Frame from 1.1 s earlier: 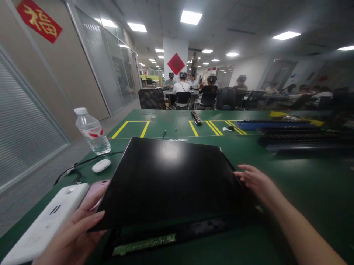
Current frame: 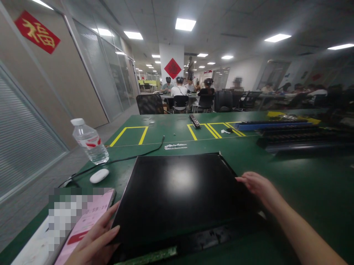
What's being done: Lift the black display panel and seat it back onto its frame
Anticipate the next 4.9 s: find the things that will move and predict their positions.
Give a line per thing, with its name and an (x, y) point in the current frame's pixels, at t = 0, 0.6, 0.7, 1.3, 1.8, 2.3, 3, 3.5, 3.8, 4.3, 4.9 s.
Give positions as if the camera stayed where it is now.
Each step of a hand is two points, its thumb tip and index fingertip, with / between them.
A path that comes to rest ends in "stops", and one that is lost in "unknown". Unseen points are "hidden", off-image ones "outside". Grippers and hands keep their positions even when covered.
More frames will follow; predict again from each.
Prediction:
black display panel: (180, 194) (185, 191) (185, 191) (187, 190) (185, 189) (186, 190) (189, 190) stops
black display frame with green circuit board: (181, 206) (181, 206) (181, 206) (181, 206) (181, 206) (181, 206) (181, 206) (181, 206) (181, 206) (181, 206) (189, 209)
smartphone with pink screen: (86, 225) (86, 225) (86, 225) (86, 225) (86, 225) (86, 225) (86, 225) (84, 228) (80, 231) (70, 239) (65, 243)
white power bank: (47, 230) (47, 230) (47, 230) (47, 230) (47, 230) (47, 230) (47, 230) (43, 241) (36, 246) (23, 254) (17, 259)
left hand: (122, 221)/(124, 200) (131, 225)/(130, 198) (132, 226)/(133, 198) (134, 227)/(138, 201) (133, 224)/(134, 196) (131, 216)/(138, 204) (133, 215)/(139, 205) (135, 216)/(136, 205) (133, 217)/(135, 206) (133, 218)/(134, 204) (128, 218)/(136, 202)

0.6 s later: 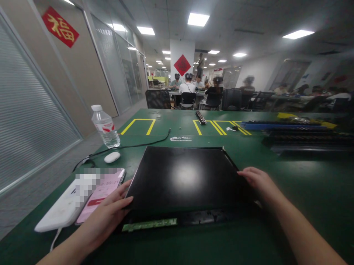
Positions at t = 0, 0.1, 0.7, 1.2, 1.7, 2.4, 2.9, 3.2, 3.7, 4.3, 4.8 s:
smartphone with pink screen: (102, 194) (102, 194) (102, 194) (102, 194) (102, 194) (102, 194) (100, 196) (98, 197) (90, 201) (87, 202) (87, 202)
white power bank: (67, 202) (67, 202) (67, 202) (67, 202) (67, 202) (67, 202) (69, 201) (64, 203) (56, 206) (53, 207) (53, 207)
left hand: (139, 196)/(138, 177) (140, 197)/(140, 178) (141, 199)/(145, 180) (141, 195)/(142, 175) (138, 191)/(144, 184) (140, 192)/(145, 185) (142, 193)/(143, 185) (140, 193)/(142, 185) (140, 194)/(140, 184) (136, 194)/(142, 182) (132, 197)/(143, 183)
right hand: (240, 172)/(243, 176) (239, 172)/(241, 177) (239, 173)/(240, 176) (239, 172)/(241, 176) (239, 173)/(241, 175) (240, 172)/(242, 174) (239, 172)/(242, 175) (239, 172)/(242, 175) (239, 172)/(242, 175) (243, 171)/(243, 171) (245, 178)/(239, 171)

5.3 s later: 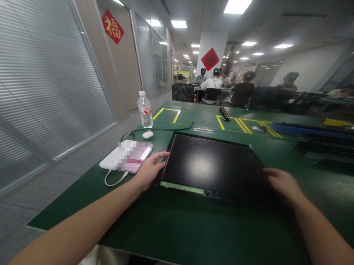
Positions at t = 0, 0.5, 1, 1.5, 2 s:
black display panel: (215, 162) (214, 162) (213, 161) (210, 159) (210, 154)
left hand: (167, 165)/(170, 154) (168, 162)/(167, 152) (172, 165)/(171, 153) (169, 161)/(170, 148) (170, 159)/(170, 143)
right hand: (270, 178)/(262, 171) (268, 179)/(261, 172) (267, 179)/(260, 172) (265, 176)/(259, 173) (263, 166)/(262, 165)

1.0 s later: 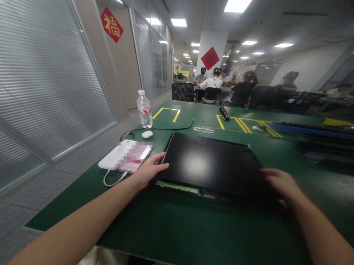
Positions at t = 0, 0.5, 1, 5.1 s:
black display panel: (212, 160) (210, 159) (210, 154) (279, 155)
left hand: (172, 165)/(171, 153) (169, 162)/(170, 148) (169, 159)/(170, 143) (176, 197)/(188, 192)
right hand: (267, 179)/(260, 172) (265, 176)/(259, 173) (263, 166)/(262, 165) (304, 171)/(307, 167)

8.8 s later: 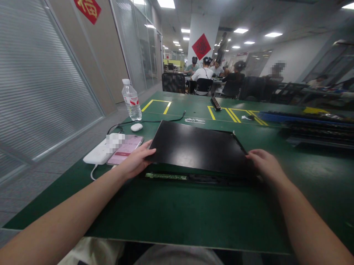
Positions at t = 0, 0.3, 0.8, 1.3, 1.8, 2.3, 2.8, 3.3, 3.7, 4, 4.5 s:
left hand: (159, 151)/(161, 138) (159, 152)/(160, 139) (159, 154)/(161, 140) (157, 152)/(159, 141) (159, 154)/(159, 142) (158, 151)/(159, 140) (161, 152)/(160, 143) (159, 156)/(159, 148) (160, 157)/(159, 149) (160, 157)/(159, 149) (160, 160)/(160, 149)

